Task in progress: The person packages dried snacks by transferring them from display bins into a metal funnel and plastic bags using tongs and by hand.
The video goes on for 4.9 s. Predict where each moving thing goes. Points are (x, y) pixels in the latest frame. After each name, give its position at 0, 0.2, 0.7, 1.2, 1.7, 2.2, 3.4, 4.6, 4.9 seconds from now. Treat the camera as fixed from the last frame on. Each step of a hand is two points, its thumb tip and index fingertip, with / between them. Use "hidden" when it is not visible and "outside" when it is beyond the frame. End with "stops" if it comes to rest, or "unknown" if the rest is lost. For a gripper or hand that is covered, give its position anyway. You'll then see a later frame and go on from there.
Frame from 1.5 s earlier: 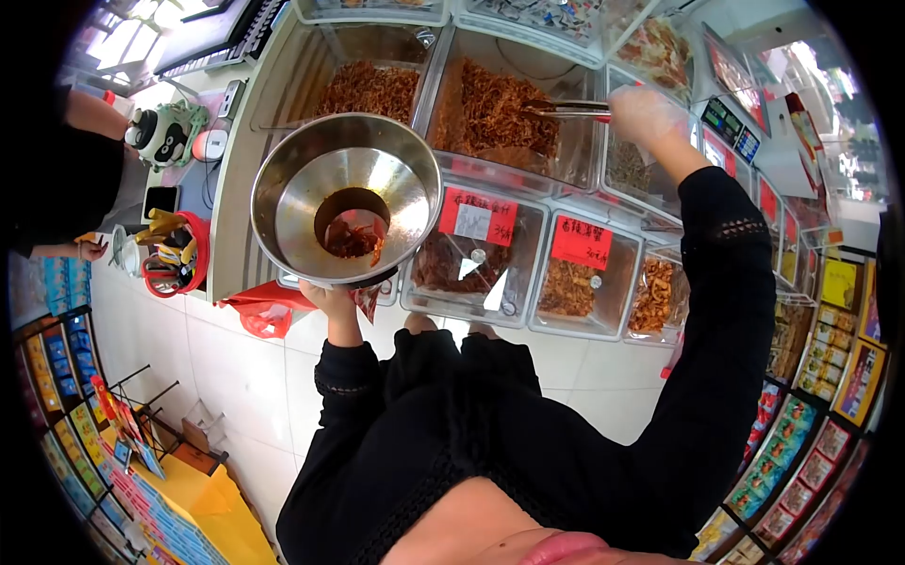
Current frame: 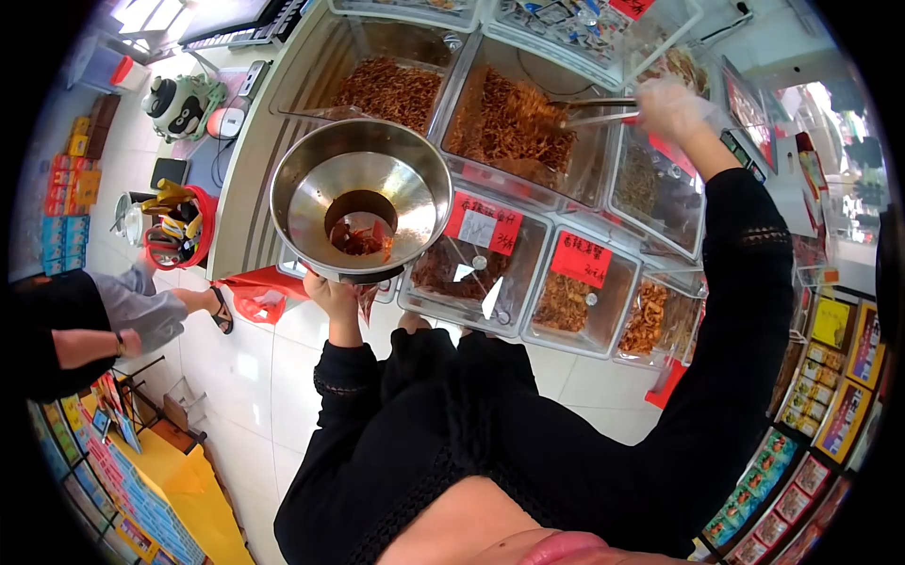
stainless steel funnel: (361, 201) (357, 202) (360, 212) (386, 171) (450, 95) (508, 69) (458, 181) (536, 274) (488, 262)
metal tongs with red grips: (597, 110) (582, 130) (575, 133) (565, 136) (634, 99) (697, 55) (511, 197) (496, 303) (505, 301)
red and clear plastic snack bag: (365, 297) (363, 297) (360, 304) (369, 267) (328, 187) (351, 147) (376, 252) (438, 316) (439, 301)
clump of shredded orange dried snack: (529, 120) (529, 120) (529, 120) (523, 128) (554, 97) (595, 20) (408, 213) (509, 271) (487, 270)
left hand: (329, 258)/(336, 247) (329, 261)/(337, 254) (336, 263)/(334, 252) (340, 232)/(347, 236) (388, 139)/(377, 117) (446, 102)/(435, 76) (368, 226)/(381, 222) (481, 323)/(477, 216) (487, 322)/(460, 225)
right hand: (644, 114)/(652, 105) (623, 146)/(638, 135) (610, 145)/(621, 135) (613, 139)/(617, 135) (686, 116)/(693, 111) (769, 95)/(770, 75) (738, 74)/outside (555, 225)/(560, 211) (543, 269)/(543, 252)

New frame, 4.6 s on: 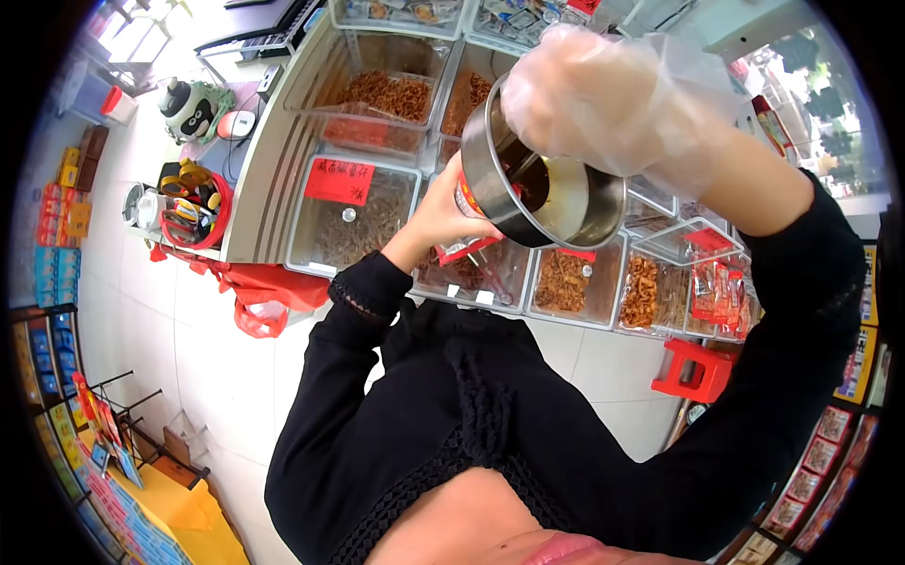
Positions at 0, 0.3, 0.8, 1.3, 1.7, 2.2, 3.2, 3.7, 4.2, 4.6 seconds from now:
stainless steel funnel: (540, 191) (500, 185) (514, 171) (484, 128) (503, 123) (505, 126) (489, 123) (435, 143) (481, 142) (480, 120)
metal tongs with red grips: (520, 167) (527, 162) (540, 154) (613, 82) (592, 90) (619, 85) (647, 60) (581, 85) (543, 106) (546, 105)
red and clear plastic snack bag: (461, 240) (459, 232) (457, 219) (455, 209) (456, 183) (458, 184) (439, 180) (410, 215) (424, 196) (435, 194)
clump of shredded orange dried snack: (519, 186) (499, 195) (490, 183) (472, 123) (485, 114) (490, 141) (476, 143) (427, 164) (463, 161) (466, 161)
left hand: (501, 239)/(486, 152) (506, 236)/(473, 160) (497, 225)/(464, 159) (475, 179)/(435, 146) (481, 174)/(444, 143) (483, 173)/(452, 145) (462, 172)/(437, 147) (424, 195)/(397, 173) (450, 190)/(423, 164) (474, 197)/(441, 161)
right hand: (552, 102)/(553, 89) (548, 153)/(546, 134) (606, 109)/(580, 93) (697, 45)/(689, 22) (676, 71)/(659, 55) (704, 71)/(693, 55) (707, 80)/(711, 55) (630, 96)/(633, 88) (636, 67)/(592, 34) (507, 140)/(480, 103)

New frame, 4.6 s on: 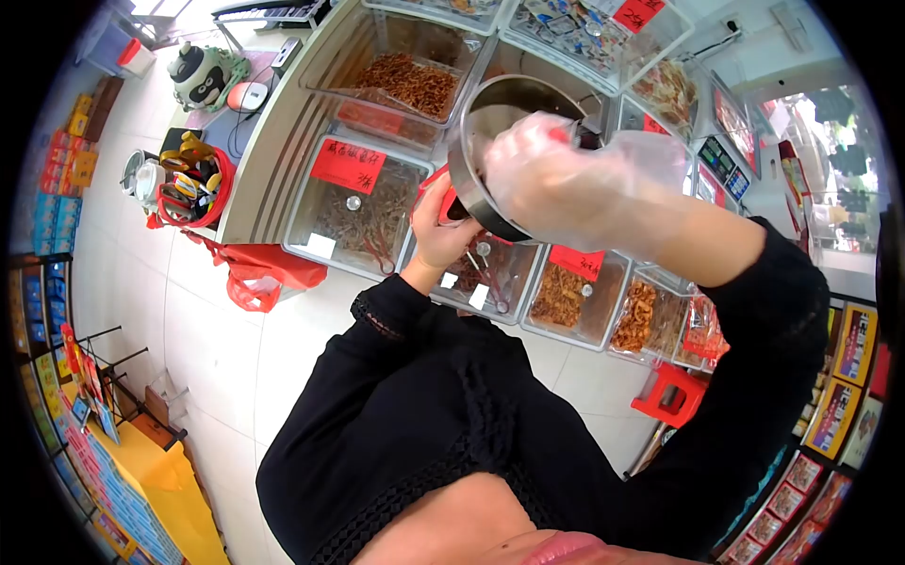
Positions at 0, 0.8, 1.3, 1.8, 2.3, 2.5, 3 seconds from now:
stainless steel funnel: (506, 134) (511, 145) (475, 141) (599, 215) (685, 292) (770, 271) (778, 152)
metal tongs with red grips: (583, 137) (716, 111) (660, 140) (618, 162) (587, 179) stops
red and clear plastic snack bag: (447, 206) (460, 220) (476, 243) (494, 268) (627, 276) (660, 278) (652, 258)
clump of shredded orange dried snack: (485, 170) (492, 169) (458, 168) (551, 223) (645, 287) (661, 274) (654, 256)
left hand: (488, 215)/(458, 172) (474, 192)/(453, 161) (432, 181)/(416, 155) (527, 227)/(524, 201) (632, 291)/(636, 267) (663, 292)/(652, 253) (664, 284)/(629, 238)
right hand: (537, 176)/(514, 130) (760, 163)/(771, 126) (590, 171)/(603, 150) (698, 275)/(667, 221) (742, 317)/(723, 275) (790, 300)/(780, 271) (779, 168)/(776, 163)

